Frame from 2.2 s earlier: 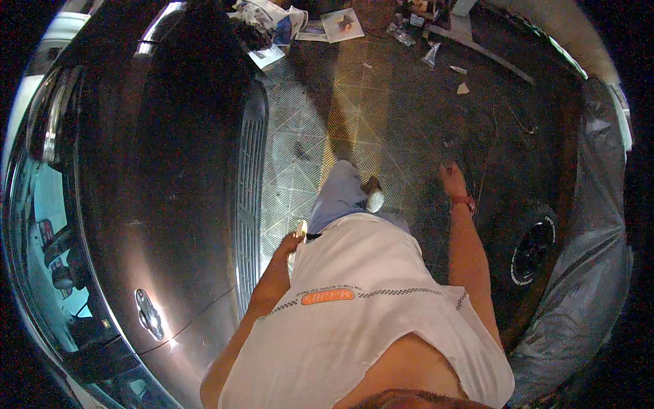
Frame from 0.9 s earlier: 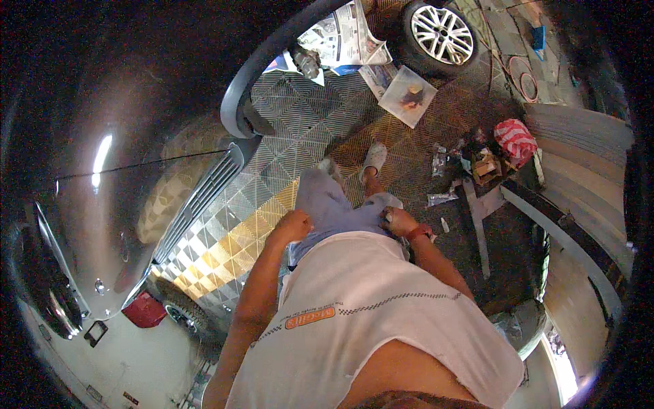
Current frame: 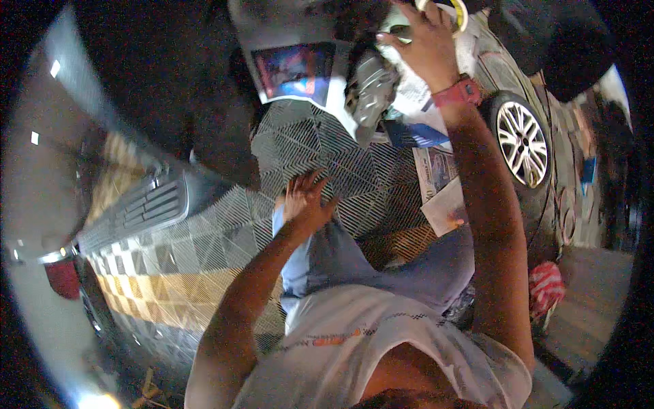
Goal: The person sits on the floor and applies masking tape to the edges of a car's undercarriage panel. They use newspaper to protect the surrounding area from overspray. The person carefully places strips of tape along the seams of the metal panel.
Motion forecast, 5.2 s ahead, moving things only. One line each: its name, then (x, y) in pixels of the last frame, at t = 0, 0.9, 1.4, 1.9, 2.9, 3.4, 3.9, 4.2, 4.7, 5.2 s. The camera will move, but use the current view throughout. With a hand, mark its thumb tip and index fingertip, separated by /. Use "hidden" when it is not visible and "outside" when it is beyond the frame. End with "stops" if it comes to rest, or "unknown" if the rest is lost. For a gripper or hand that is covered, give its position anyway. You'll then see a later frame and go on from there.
roll of masking tape: (448, 14) (432, 9) (437, 9) (453, 12) hidden hidden (455, 11) (440, 2) (444, 7) (447, 10)
left hand: (337, 194)/(329, 173) (338, 66)/(344, 57) (351, 78)/(357, 75) (346, 83)/(352, 79) (341, 86)/(346, 80) (338, 87)/(342, 80) (340, 105)/(343, 97) (353, 113)/(354, 104) (368, 114)/(363, 105) (366, 110)/(362, 97)
right hand: (386, 38)/(402, 5) (392, 43)/(404, 11) (400, 40)/(409, 8) (405, 44)/(414, 9) (405, 46)/(414, 19) (408, 46)/(418, 13) (408, 44)/(418, 12) (398, 41)/(411, 8) (403, 40)/(415, 12) (405, 42)/(414, 20)

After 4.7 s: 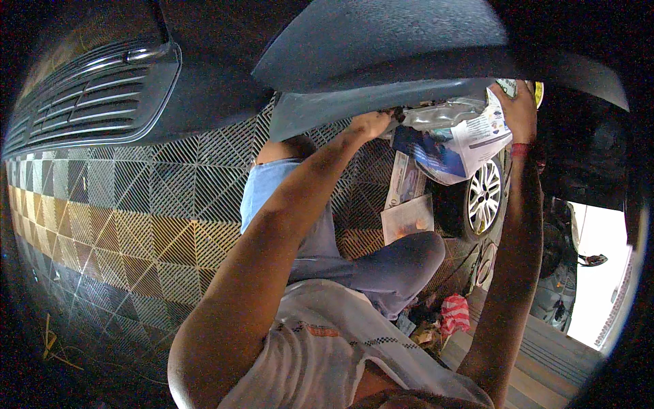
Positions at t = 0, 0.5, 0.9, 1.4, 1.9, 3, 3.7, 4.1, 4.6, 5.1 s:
roll of masking tape: (539, 94) (539, 98) (539, 99) (539, 98) (539, 96) (530, 86) stops
left hand: (392, 108)/(388, 96) (397, 105)/(399, 90) (399, 104)/(401, 88) (400, 108)/(398, 90) (395, 109)/(393, 101) (428, 106)/(416, 80) (381, 95)/(386, 86) (397, 105)/(392, 92) (409, 106)/(396, 88) (406, 104)/(394, 88)

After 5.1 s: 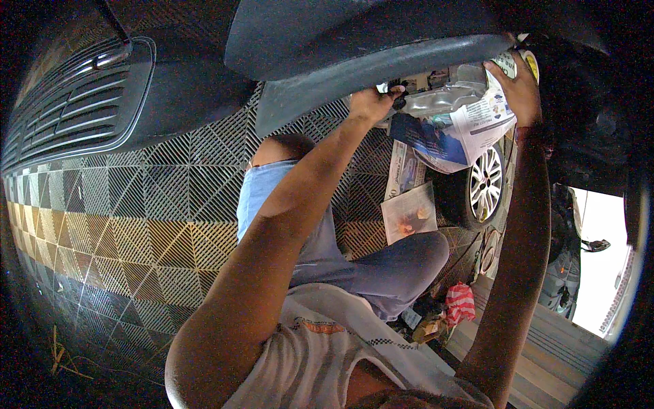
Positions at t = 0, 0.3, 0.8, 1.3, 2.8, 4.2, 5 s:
left hand: (401, 90)/(388, 75) (406, 91)/(391, 76) (402, 91)/(388, 77) (398, 89)/(393, 85) (394, 91)/(388, 80) (393, 88)/(390, 76) (402, 81)/(405, 70)

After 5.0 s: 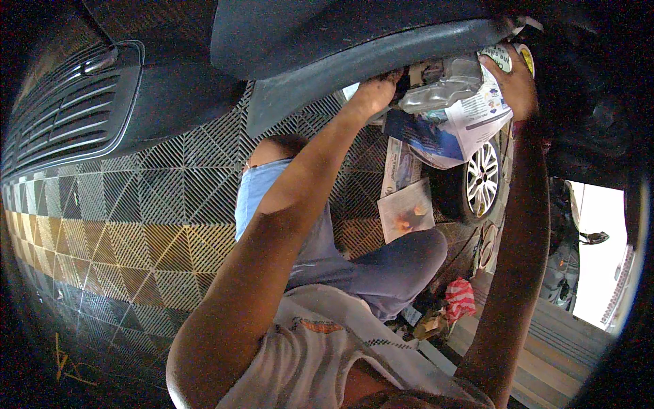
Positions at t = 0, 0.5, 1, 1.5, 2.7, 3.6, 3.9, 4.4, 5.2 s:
roll of masking tape: (524, 60) (526, 62) (527, 67) hidden (464, 221) (452, 210) (444, 208) (415, 194) (406, 193)
left hand: (396, 77)/(399, 66) (408, 70)/(408, 60) (406, 74)/(399, 62) (401, 93)/(389, 68) (463, 207)/(467, 180) (452, 198)/(456, 194) (461, 192)/(459, 187) (406, 55)/(401, 50) outside
right hand: (481, 58)/(500, 44) (483, 58)/(499, 47) (482, 59)/(503, 43) (516, 145)/(540, 136) (460, 245)/(469, 203) (449, 216)/(461, 198) (433, 207)/(434, 191) (403, 198)/(406, 194) (395, 192)/(399, 189)

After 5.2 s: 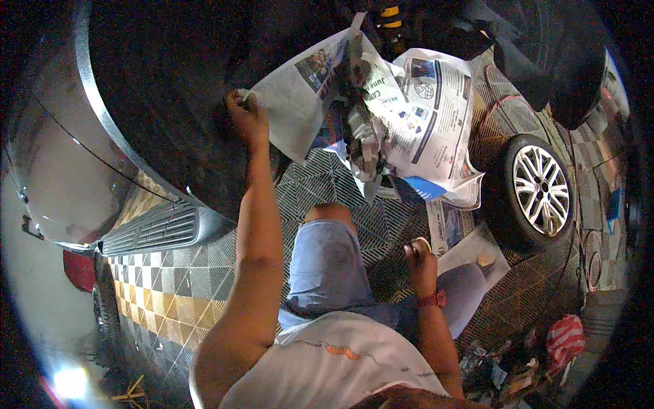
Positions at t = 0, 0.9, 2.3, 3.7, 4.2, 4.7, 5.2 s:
roll of masking tape: (421, 247) (412, 254) (411, 254) (470, 279) (502, 279) (484, 305) (511, 286)
newspaper sheet with dark blue and red picture: (301, 102) (313, 89) (297, 83) (309, 83) stops
folded newspaper with orange picture: (476, 256) (476, 256) (476, 256) (472, 265) (500, 253) (469, 277) (474, 284)
left hand: (252, 95)/(236, 90) (251, 41)/(246, 38) (259, 36)/(247, 33) (265, 272)/(253, 259) (387, 265)/(392, 254) (468, 277)/(465, 268) (472, 286)/(467, 271)
right hand: (408, 249)/(413, 245) (397, 256)/(401, 253) (404, 256)/(406, 248) (452, 279)/(460, 265) (489, 276)/(494, 274) (454, 313)/(470, 292) (500, 287)/(502, 284)

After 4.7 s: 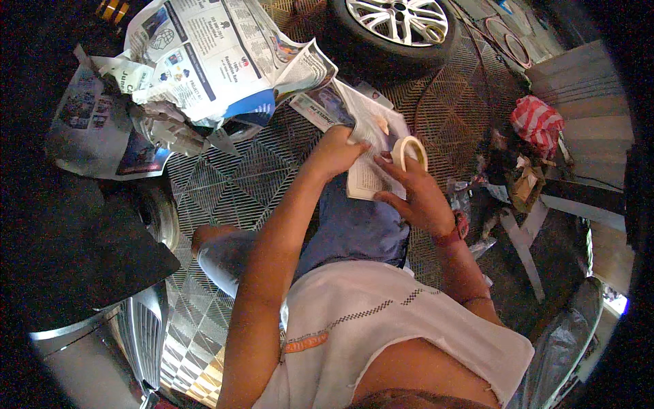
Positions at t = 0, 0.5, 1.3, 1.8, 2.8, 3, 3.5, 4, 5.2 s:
roll of masking tape: (410, 156) (425, 116) (459, 81) (483, 56) hidden hidden hidden outside hidden
folded newspaper with orange picture: (373, 141) (382, 144) (451, 134) (438, 138) (403, 140) (408, 137) (410, 150) stops
single loose newspaper page: hidden hidden hidden hidden (560, 129) (596, 112) outside outside (334, 181)
left hand: (371, 143)/(363, 135) (378, 151)/(363, 138) (443, 65)/(450, 54) (441, 79)/(443, 72) (358, 124)/(357, 121) (357, 116)/(356, 116) (453, 114)/(397, 40) (329, 20)/outside (324, 160)/(324, 157)
right hand: (386, 189)/(382, 157) (413, 127)/(414, 122) (490, 82)/(492, 73) (463, 79)/(461, 69) (553, 89)/(552, 82) (572, 79)/(573, 70) unknown

